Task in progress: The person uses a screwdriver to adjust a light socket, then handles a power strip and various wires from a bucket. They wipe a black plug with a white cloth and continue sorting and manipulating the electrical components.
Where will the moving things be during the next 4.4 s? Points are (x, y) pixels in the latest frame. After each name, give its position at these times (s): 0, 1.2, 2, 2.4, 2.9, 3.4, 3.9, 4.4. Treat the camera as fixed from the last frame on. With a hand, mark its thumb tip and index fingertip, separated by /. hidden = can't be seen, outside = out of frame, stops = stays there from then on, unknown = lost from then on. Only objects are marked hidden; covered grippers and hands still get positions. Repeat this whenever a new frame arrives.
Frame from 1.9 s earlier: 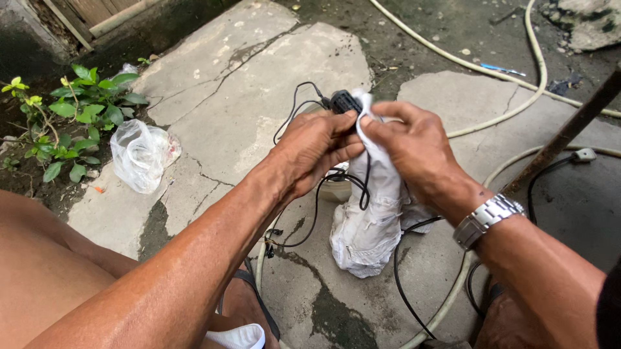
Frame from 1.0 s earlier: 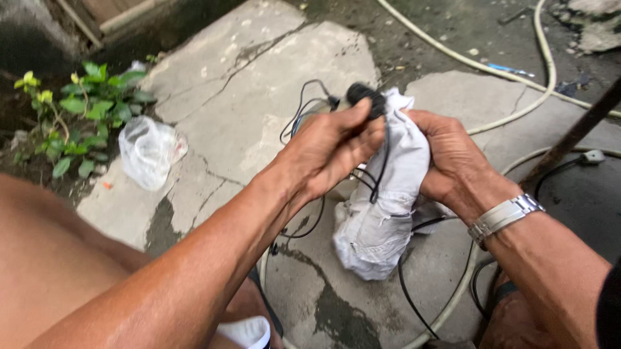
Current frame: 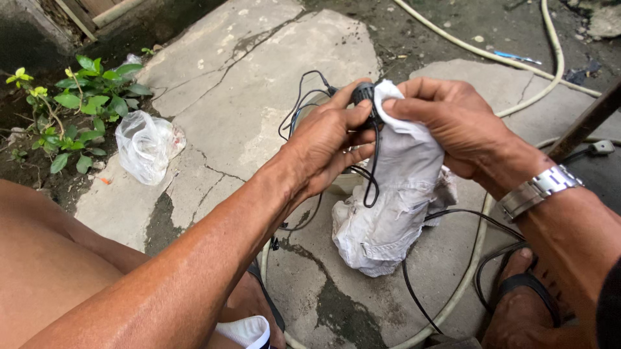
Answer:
black cylindrical plug with cord: (365, 101) (355, 105) (357, 79) (364, 94) (359, 85) (349, 64) (353, 42) (360, 66)
white cloth: (392, 186) (386, 190) (396, 176) (394, 184) (395, 173) (400, 177) (392, 181) (389, 180)
left hand: (364, 107)/(369, 87) (363, 116)/(366, 100) (349, 82)/(358, 59) (366, 101)/(366, 67) (347, 88)/(355, 65) (338, 70)/(339, 39) (336, 40)/(355, 35) (357, 65)/(365, 70)
right hand: (391, 107)/(388, 106) (381, 118)/(387, 120) (407, 79)/(398, 80) (382, 94)/(387, 97) (403, 70)/(395, 68) (396, 73)/(395, 86) (384, 90)/(377, 96) (374, 91)/(369, 98)

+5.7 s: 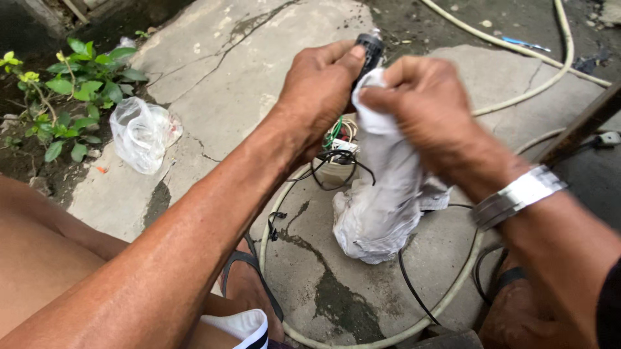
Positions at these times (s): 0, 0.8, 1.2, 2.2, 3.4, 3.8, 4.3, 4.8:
black cylindrical plug with cord: (368, 56) (364, 63) (376, 47) (365, 53) (344, 49) (358, 60) (352, 56) (363, 90)
white cloth: (385, 176) (389, 164) (384, 181) (394, 155) (389, 159) (388, 167) (389, 154) (385, 168)
left hand: (361, 51)/(372, 50) (360, 62)/(379, 66) (365, 48)/(375, 40) (359, 48)/(369, 21) (325, 47)/(350, 32) (347, 52)/(359, 45) (342, 42)/(362, 44) (357, 74)/(367, 72)
right hand: (376, 90)/(380, 90) (386, 65)/(389, 67) (363, 96)/(371, 98) (387, 46)/(385, 47) (372, 60)/(374, 52) (367, 78)/(375, 75) (382, 48)/(386, 52) (378, 72)/(385, 72)

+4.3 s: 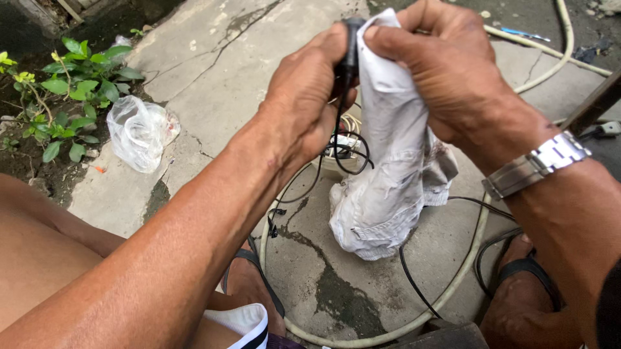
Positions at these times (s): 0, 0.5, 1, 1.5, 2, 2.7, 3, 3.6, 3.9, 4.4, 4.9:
black cylindrical plug with cord: (350, 47) (362, 82) (356, 71) (345, 26) (345, 45) (356, 51) (339, 41) (352, 44) (370, 54) (328, 42) (329, 44)
white cloth: (388, 147) (384, 161) (381, 171) (370, 184) (386, 158) (383, 175) (384, 159) (385, 159) (393, 150) stops
left hand: (339, 32)/(361, 35) (355, 66)/(366, 64) (354, 62)/(361, 60) (329, 18)/(352, 31) (330, 39)/(348, 39) (346, 41)/(356, 12) (319, 36)/(335, 11) (342, 43)/(352, 12) (357, 49)/(377, 21) (317, 40)/(336, 29) (311, 40)/(329, 48)
right hand: (381, 38)/(385, 42) (377, 63)/(384, 64) (374, 79)/(379, 84) (346, 110)/(356, 113) (372, 52)/(373, 47) (365, 87)/(373, 88) (374, 53)/(380, 56) (369, 57)/(373, 56) (394, 32)/(397, 35) (383, 48)/(390, 48) (379, 44)/(378, 45)

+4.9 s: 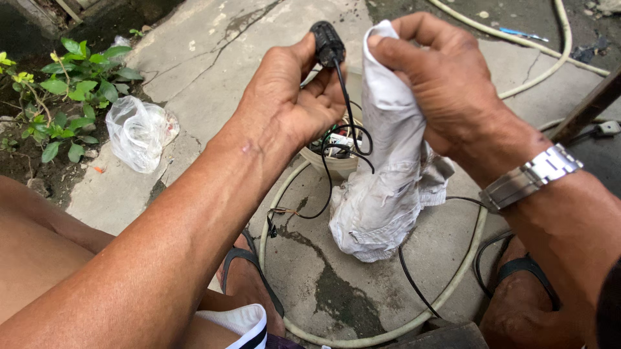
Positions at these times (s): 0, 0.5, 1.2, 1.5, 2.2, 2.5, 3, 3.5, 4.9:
black cylindrical plug with cord: (328, 45) (337, 58) (349, 63) (353, 68) (373, 35) (374, 36) (372, 53) (370, 73) (368, 77)
white cloth: (390, 155) (385, 156) (390, 160) (389, 164) (391, 170) (390, 164) (398, 141) (393, 151) (385, 162)
left hand: (310, 40)/(328, 48) (323, 51)/(335, 55) (343, 35)/(341, 63) (348, 40)/(342, 53) (377, 39)/(369, 28) (381, 35)/(375, 17) (370, 70)/(368, 47) (370, 89)/(368, 62) (370, 99)/(362, 76)
right hand: (377, 45)/(377, 46) (372, 59)/(371, 49) (375, 60)/(381, 53) (370, 96)/(379, 77) (392, 74)/(376, 68) (385, 74)/(388, 68) (426, 42)/(413, 31) (391, 61)/(382, 43) (399, 56)/(385, 70)

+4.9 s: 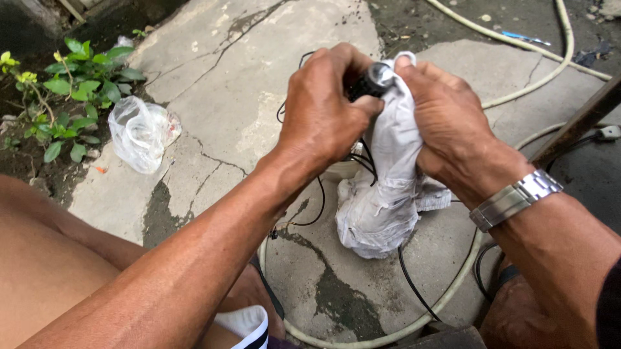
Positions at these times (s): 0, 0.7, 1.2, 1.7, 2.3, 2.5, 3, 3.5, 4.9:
black cylindrical plug with cord: (373, 81) (371, 90) (368, 81) (362, 71) (371, 68) (372, 64) (368, 76) (365, 83) (352, 78)
left hand: (374, 104)/(367, 81) (369, 102)/(368, 85) (375, 93)/(369, 79) (369, 98)/(368, 69) (373, 95)/(379, 57) (371, 94)/(380, 56) (362, 94)/(374, 65) (355, 95)/(366, 78) (356, 85)/(360, 87)
right hand: (404, 61)/(390, 75) (398, 64)/(393, 75) (387, 62)/(387, 69) (381, 80)/(384, 75) (396, 57)/(395, 70) (401, 54)/(392, 61) (396, 81)/(383, 68) (390, 85)/(381, 77) (451, 125)/(421, 111)

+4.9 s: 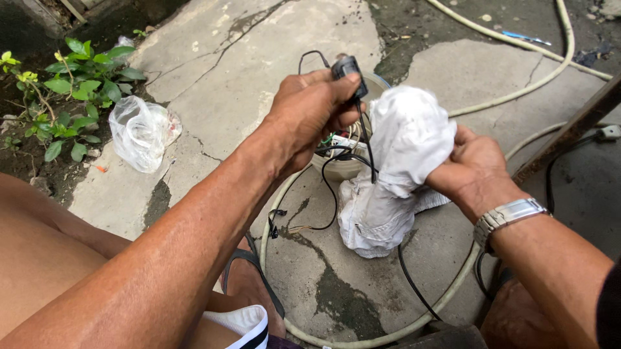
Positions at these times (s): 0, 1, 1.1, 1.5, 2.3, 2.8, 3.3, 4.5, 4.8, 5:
black cylindrical plug with cord: (348, 78) (363, 87) (362, 88) (367, 89) (355, 60) (365, 74) (365, 83) (345, 67) (345, 68) (346, 78)
white cloth: (396, 170) (391, 167) (391, 170) (390, 171) (403, 157) (399, 157) (388, 168) (388, 167) (431, 161) (418, 194)
left hand: (353, 85)/(356, 86) (362, 91)/(367, 74) (362, 93)/(365, 74) (363, 96)/(375, 82) (335, 62)/(358, 61) (351, 80)/(375, 68) (353, 83)/(376, 74) (329, 74)/(352, 72) (332, 79)/(359, 73) (334, 82)/(353, 63)
right hand: (448, 124)/(419, 109) (388, 92)/(385, 96) (388, 93)/(384, 98) (387, 93)/(380, 108) (406, 71)/(388, 84) (392, 60)/(372, 68) (387, 81)/(383, 79) (395, 94)/(379, 91) (438, 125)/(423, 126) (423, 159)/(411, 158)

